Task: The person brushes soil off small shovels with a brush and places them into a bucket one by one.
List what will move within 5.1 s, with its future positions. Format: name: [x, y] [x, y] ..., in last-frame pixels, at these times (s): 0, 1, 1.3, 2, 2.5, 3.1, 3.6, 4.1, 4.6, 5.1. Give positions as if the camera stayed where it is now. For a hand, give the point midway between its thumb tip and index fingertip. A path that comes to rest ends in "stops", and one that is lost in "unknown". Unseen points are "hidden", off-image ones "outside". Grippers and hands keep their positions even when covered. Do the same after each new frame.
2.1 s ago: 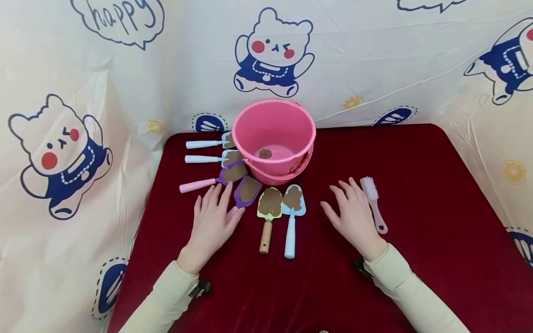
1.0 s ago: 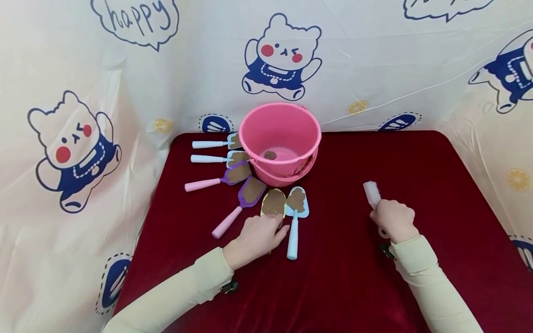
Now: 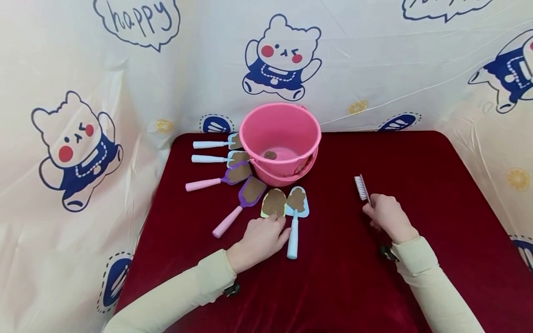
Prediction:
pale pink scrub brush: [366, 197] [352, 197] [352, 198] [346, 198] [323, 206] [318, 202] [318, 199] stops
light blue pointed shovel: [295, 219] [297, 219] [296, 218] [295, 215] [293, 209] [291, 207] [290, 204] stops
left hand: [276, 232] [283, 234] [280, 231] [279, 225] [277, 219] [275, 217] [276, 215] stops
right hand: [364, 211] [353, 208] [351, 209] [346, 209] [321, 215] [315, 212] [314, 209] stops

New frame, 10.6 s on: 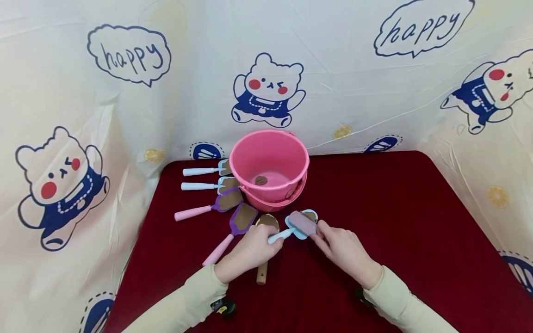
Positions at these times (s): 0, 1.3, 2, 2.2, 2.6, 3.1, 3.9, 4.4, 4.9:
pale pink scrub brush: [311, 229] [319, 220] [321, 219] [311, 228] [326, 216] [331, 218] [325, 223] stops
left hand: [270, 244] [272, 242] [272, 241] [273, 240] [273, 240] [273, 237] [276, 240] [280, 236] [279, 237]
right hand: [310, 238] [318, 232] [318, 231] [312, 237] [323, 227] [329, 226] [323, 237] stops

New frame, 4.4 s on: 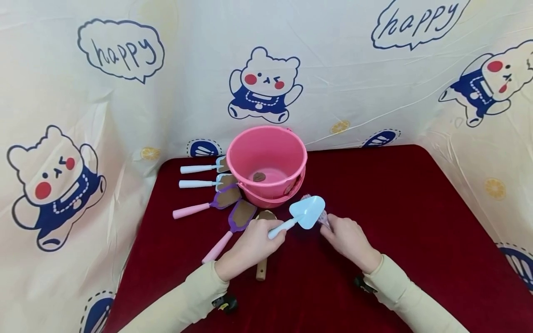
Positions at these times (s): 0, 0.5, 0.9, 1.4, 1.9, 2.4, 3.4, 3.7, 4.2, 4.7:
pale pink scrub brush: [323, 218] [321, 219] [318, 223] [314, 230] [313, 229] [324, 217] [328, 213] [330, 210] [329, 213] [328, 215]
light blue pointed shovel: [291, 223] [290, 222] [291, 222] [293, 223] [294, 222] [293, 221] [292, 223] [292, 224] [270, 187] [254, 161]
left hand: [279, 233] [278, 234] [279, 233] [280, 233] [280, 232] [280, 233] [278, 234] [275, 233] [249, 197] [234, 164]
right hand: [320, 231] [319, 230] [316, 232] [312, 236] [311, 235] [322, 228] [325, 225] stops

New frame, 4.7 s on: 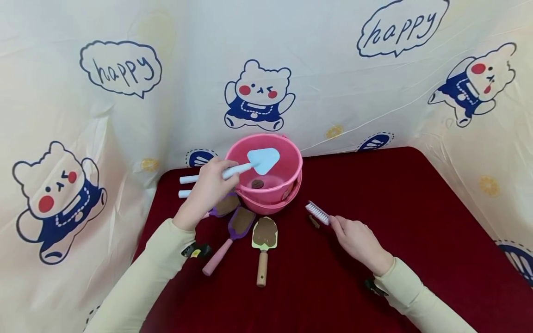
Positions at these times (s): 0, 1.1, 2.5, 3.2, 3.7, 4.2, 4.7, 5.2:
pale pink scrub brush: [325, 218] [323, 222] [320, 225] [317, 225] [315, 226] [316, 227] [321, 224] [322, 225]
light blue pointed shovel: [248, 166] [249, 175] [277, 172] stops
left hand: [231, 171] [238, 165] [238, 181] [257, 229] [256, 254] [261, 270] [249, 265] [248, 256]
right hand: [324, 225] [322, 230] [321, 232] stops

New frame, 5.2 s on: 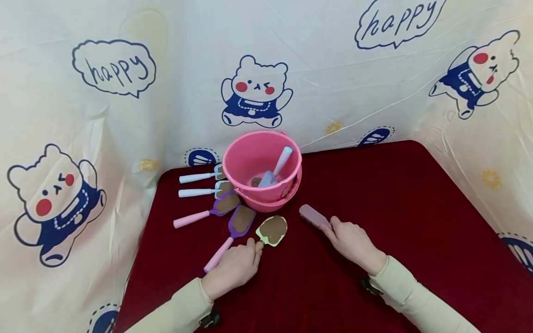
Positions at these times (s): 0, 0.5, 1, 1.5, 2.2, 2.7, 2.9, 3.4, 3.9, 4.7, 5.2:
pale pink scrub brush: [322, 222] [311, 224] [303, 224] [306, 219] [302, 226] [302, 227] [306, 221] [306, 223] [303, 226] [309, 221] [302, 226]
green shovel with wooden handle: [261, 242] [273, 232] [282, 225] [283, 226] [282, 227] stops
left hand: [249, 254] [259, 242] [268, 236] [269, 236] [269, 237] [268, 239] stops
right hand: [320, 233] [308, 235] [298, 232] [301, 228] [298, 232] [299, 233] [303, 231] [303, 232] [300, 231] [306, 230] [300, 234]

